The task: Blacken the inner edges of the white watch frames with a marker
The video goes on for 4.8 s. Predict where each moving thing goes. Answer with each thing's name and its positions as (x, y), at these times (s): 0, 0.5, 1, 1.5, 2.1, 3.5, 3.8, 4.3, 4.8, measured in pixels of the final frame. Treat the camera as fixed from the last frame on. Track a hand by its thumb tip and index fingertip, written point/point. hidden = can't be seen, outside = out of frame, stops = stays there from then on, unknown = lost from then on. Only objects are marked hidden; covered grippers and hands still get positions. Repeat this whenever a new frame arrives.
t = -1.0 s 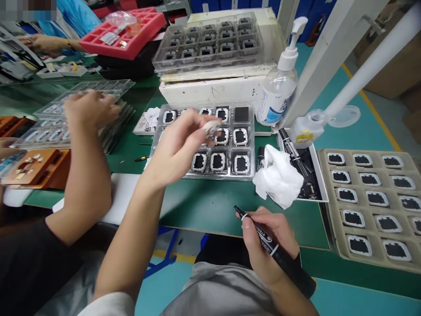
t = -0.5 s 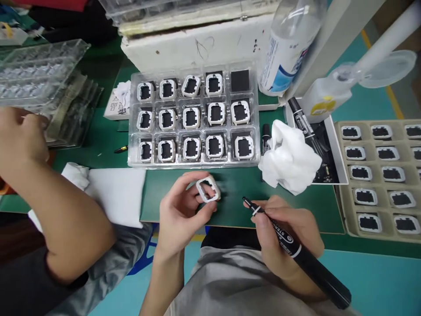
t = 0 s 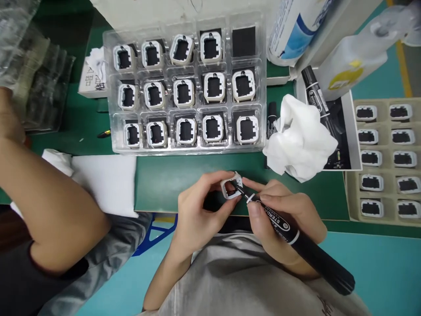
black marker pen: (296, 239) (289, 236) (289, 234) (286, 235) (287, 236) (288, 239) (289, 240) (298, 243) (294, 252)
left hand: (235, 194)/(234, 177) (237, 195)/(233, 177) (237, 195)/(234, 178) (235, 193)/(237, 177) (235, 192)/(236, 178) (234, 193)/(236, 180) (234, 195)/(235, 181) (245, 204)/(233, 178) (244, 207)/(233, 175)
right hand: (245, 205)/(253, 207) (238, 199)/(245, 206) (239, 197)/(245, 205) (238, 197)/(241, 202) (241, 197)/(243, 207) (242, 197)/(245, 206) (242, 200)/(246, 209) (249, 208)/(250, 217) (245, 219)/(252, 228)

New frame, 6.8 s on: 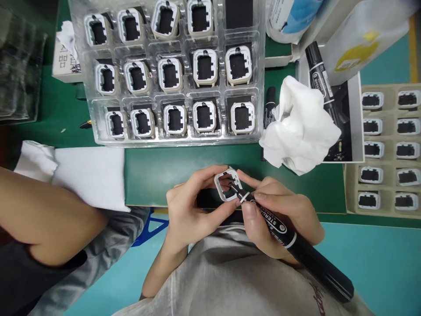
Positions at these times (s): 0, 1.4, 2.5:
black marker pen: (292, 241) (307, 259) (324, 268)
white watch frame: (228, 184) (227, 180) (250, 11)
left hand: (241, 197)/(229, 170) (238, 194)/(225, 164) (258, 42)/(243, 14)
right hand: (243, 205)/(248, 202) (252, 214)/(272, 219) (286, 237)/(317, 247)

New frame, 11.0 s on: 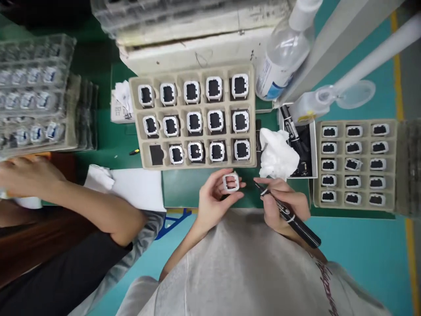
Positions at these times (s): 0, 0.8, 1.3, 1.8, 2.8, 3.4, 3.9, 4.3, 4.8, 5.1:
black marker pen: (288, 216) (270, 204) (270, 204) (269, 203) (271, 204) (271, 203) (271, 203) (276, 202) (272, 201) (272, 201)
left hand: (246, 194)/(233, 173) (243, 185)/(238, 177) (241, 185)/(239, 177) (241, 186)/(238, 177) (242, 186)/(240, 177) (242, 186)/(240, 177) (243, 185)/(240, 177) (251, 191)/(235, 174) (247, 186)/(237, 175) (242, 185)/(239, 174)
right hand: (260, 195)/(271, 197) (242, 185)/(242, 192) (243, 184)/(244, 191) (242, 183)/(244, 191) (244, 183)/(246, 192) (244, 183)/(245, 192) (244, 184)/(245, 191) (246, 188)/(252, 192) (244, 185)/(246, 190) (245, 185)/(247, 190)

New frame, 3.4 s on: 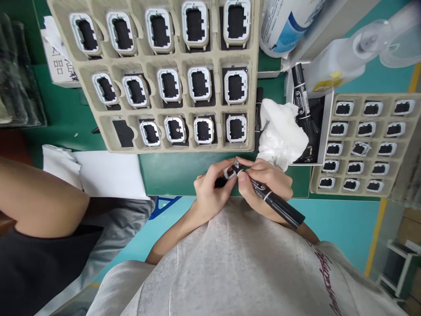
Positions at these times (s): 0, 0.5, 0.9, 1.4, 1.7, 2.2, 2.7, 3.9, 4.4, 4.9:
left hand: (236, 173)/(234, 163) (237, 172)/(234, 163) (247, 180)/(228, 159) (242, 174)/(231, 160) (237, 172)/(232, 160) (235, 171)/(233, 160) (235, 171)/(235, 160) (237, 172)/(231, 161) (250, 187)/(230, 162) (248, 189)/(228, 162)
right hand: (238, 171)/(239, 183) (238, 172)/(239, 182) (240, 178)/(247, 183) (238, 174)/(241, 181) (239, 173)/(241, 181) (238, 172)/(241, 179) (239, 171)/(241, 179) (238, 171)/(242, 180) (239, 184)/(248, 190) (242, 184)/(251, 186)

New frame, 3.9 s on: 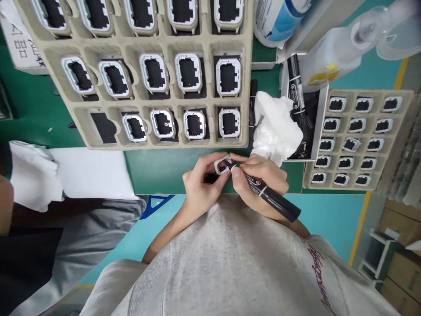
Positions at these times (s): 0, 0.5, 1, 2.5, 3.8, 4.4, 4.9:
black marker pen: (264, 191) (272, 197) (269, 199) (263, 205) (262, 216) (261, 210) (277, 207)
white watch frame: (223, 164) (223, 170) (221, 171) (221, 165) (223, 167) (221, 167) (215, 169)
left hand: (232, 168)/(225, 157) (244, 184)/(224, 158) (243, 186)/(222, 159) (241, 180)/(223, 153) (238, 177)/(231, 154) (232, 174)/(224, 150) (229, 176)/(220, 152)
right hand: (233, 168)/(236, 177) (233, 181)/(242, 187) (236, 182)/(246, 183) (233, 186)/(239, 190) (233, 199)/(238, 206) (232, 189)/(239, 197) (245, 185)/(253, 189)

